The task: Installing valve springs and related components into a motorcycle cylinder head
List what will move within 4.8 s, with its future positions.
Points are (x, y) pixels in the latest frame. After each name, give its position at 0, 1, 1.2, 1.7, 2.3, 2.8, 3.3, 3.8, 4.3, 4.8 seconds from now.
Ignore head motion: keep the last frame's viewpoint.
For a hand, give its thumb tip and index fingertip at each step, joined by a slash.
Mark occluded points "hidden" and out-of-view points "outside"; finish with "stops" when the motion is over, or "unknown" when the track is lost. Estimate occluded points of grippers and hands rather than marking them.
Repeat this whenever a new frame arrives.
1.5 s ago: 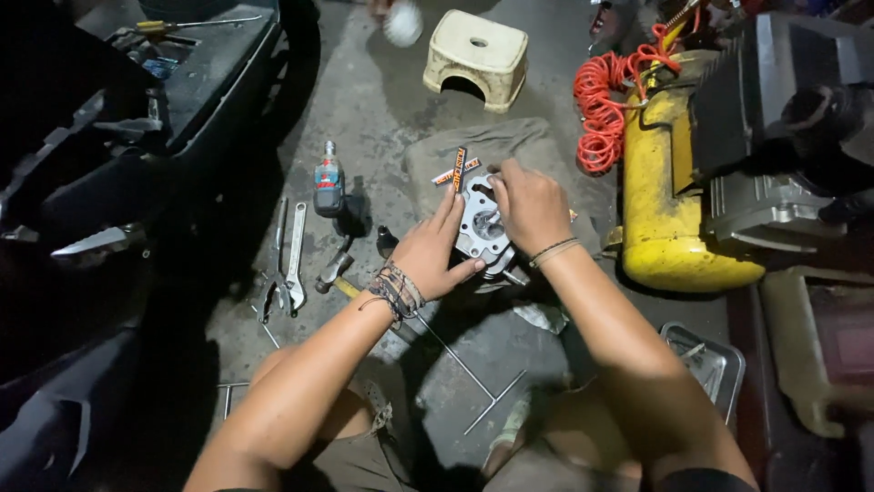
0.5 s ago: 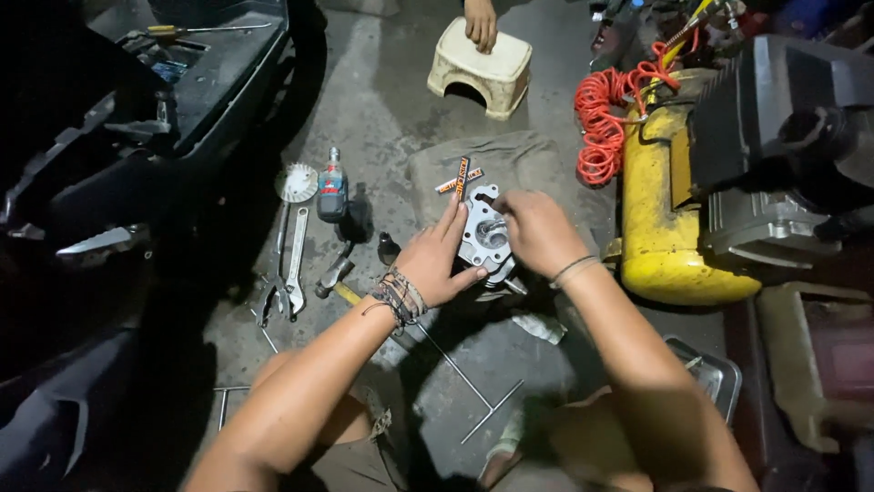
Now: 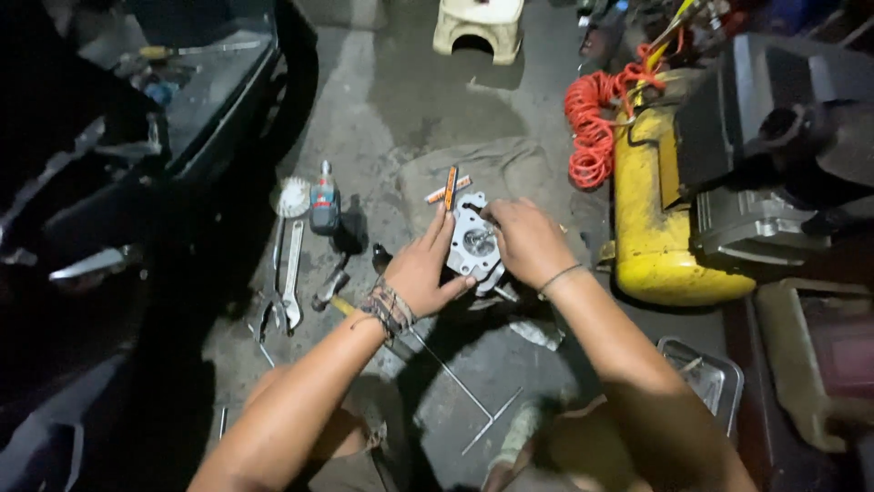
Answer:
small steel engine valve: (485, 236) (514, 231) (508, 236) (514, 230) (521, 225) (515, 226) (505, 224) hidden hidden hidden
left hand: (469, 279)/(449, 214) (469, 277)/(449, 213) (470, 278)/(449, 215) (470, 277)/(450, 214) (470, 278)/(449, 214) (471, 278)/(450, 213) (469, 278)/(449, 213) (470, 278)/(450, 214) (470, 276)/(450, 212) (493, 280)/(449, 203)
right hand: (497, 231)/(489, 213) (537, 231)/(533, 227) (533, 234)/(528, 229) (530, 236)/(526, 233) (528, 236)/(527, 222) (523, 226)/(526, 222) (509, 232)/(512, 226) (498, 219)/(511, 222) (509, 218)/(517, 222) (476, 215)/(483, 213)

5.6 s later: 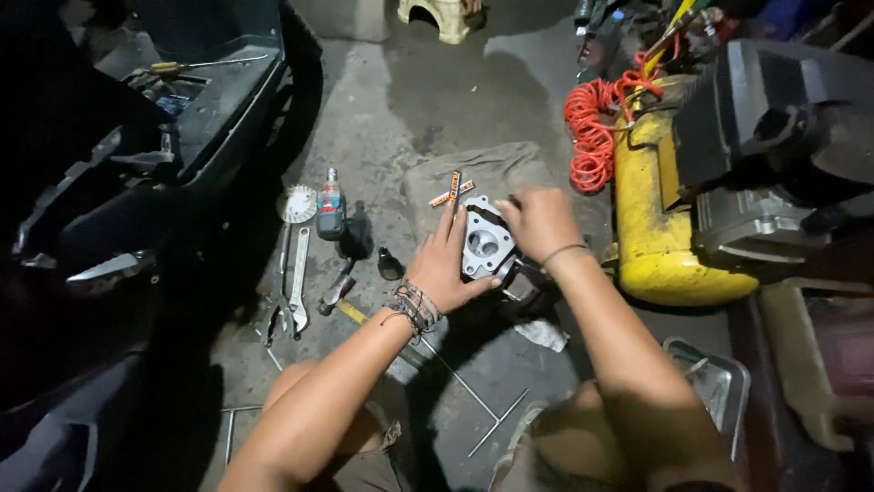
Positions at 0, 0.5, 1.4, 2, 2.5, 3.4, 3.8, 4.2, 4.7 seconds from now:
right hand: (502, 207)/(516, 211) (504, 205)/(518, 209) (539, 203)/(553, 210) (522, 195)/(544, 214) (487, 195)/(507, 210) (526, 199)/(529, 204) (529, 216)/(541, 223) (539, 194)/(553, 213) (519, 213)/(535, 222)

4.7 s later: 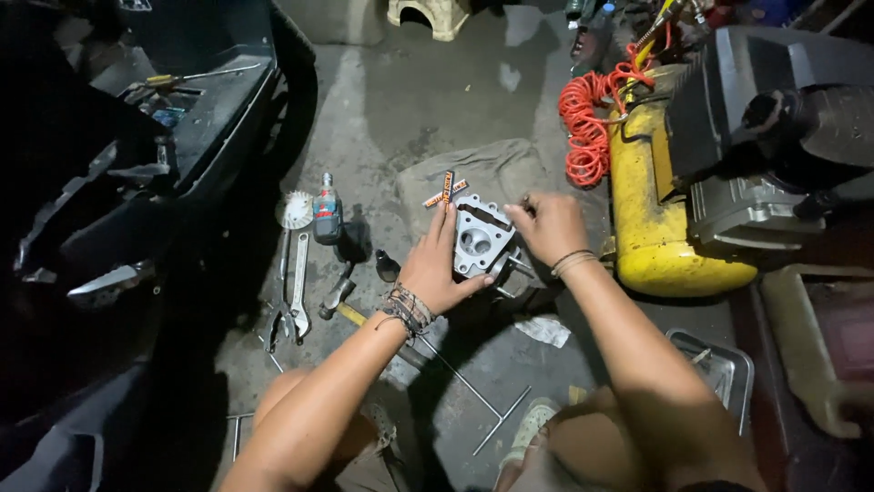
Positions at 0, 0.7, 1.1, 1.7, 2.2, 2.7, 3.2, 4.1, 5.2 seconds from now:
small steel engine valve: hidden hidden hidden hidden hidden hidden (497, 235) (505, 230) (537, 221)
right hand: (512, 211)/(529, 219) (537, 201)/(538, 212) (530, 202)/(538, 218) (541, 214)/(553, 225) (544, 211)/(564, 222) (526, 211)/(535, 219) (515, 221)/(518, 232) (518, 221)/(516, 226) (550, 208)/(558, 213)

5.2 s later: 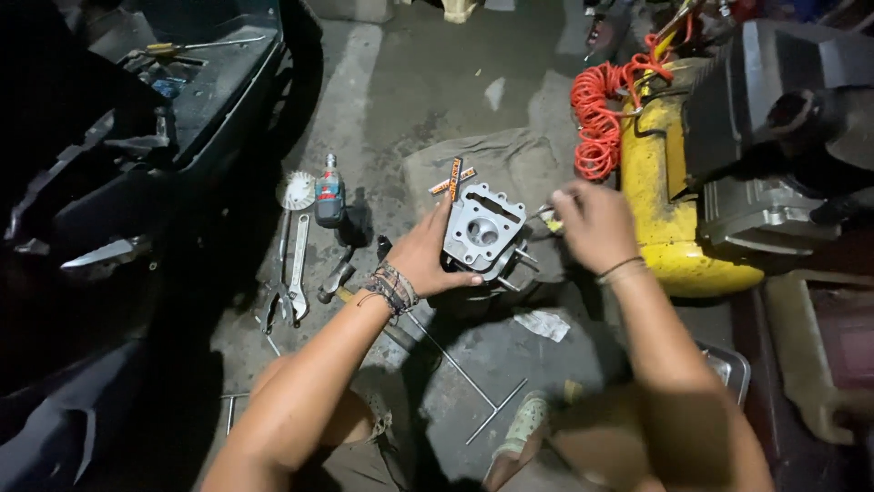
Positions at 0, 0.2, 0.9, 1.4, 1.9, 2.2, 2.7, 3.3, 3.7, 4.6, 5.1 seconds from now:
small steel engine valve: (542, 212) (503, 226) (491, 233) (516, 221) (539, 210) (529, 213) (510, 218) (489, 224) (481, 215) hidden hidden
right hand: (557, 199)/(564, 205) (517, 217)/(516, 222) (506, 226)/(505, 232) (536, 205)/(541, 207) (558, 200)/(562, 199) (552, 211)/(556, 211) (520, 211)/(524, 207) (501, 213)/(512, 213) (489, 208)/(500, 207) (501, 206)/(512, 207) (471, 223)/(471, 223)

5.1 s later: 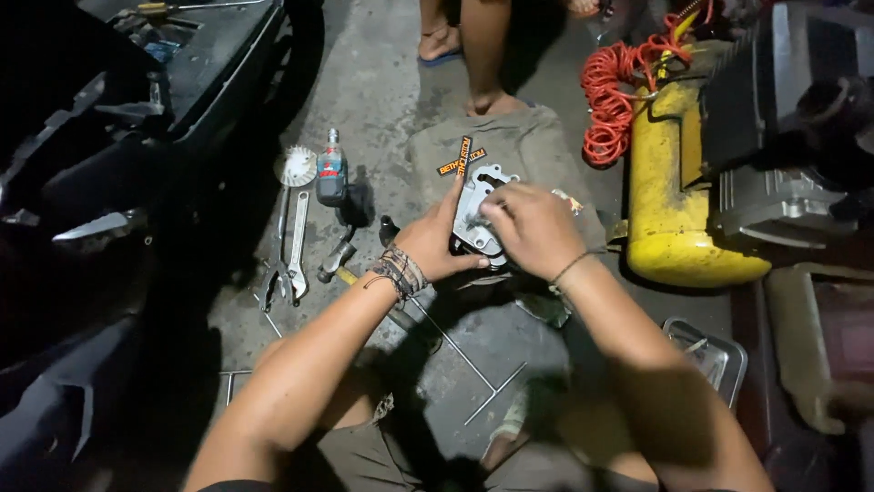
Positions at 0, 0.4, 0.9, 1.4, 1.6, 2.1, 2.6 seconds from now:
small steel engine valve: hidden hidden hidden hidden (553, 200) (506, 275) (533, 243)
right hand: (488, 209)/(487, 209) (516, 211)/(518, 212) (553, 193)/(564, 198) (516, 223)/(519, 227) (562, 185)/(567, 189) (516, 249)/(518, 264) (544, 226)/(540, 243)

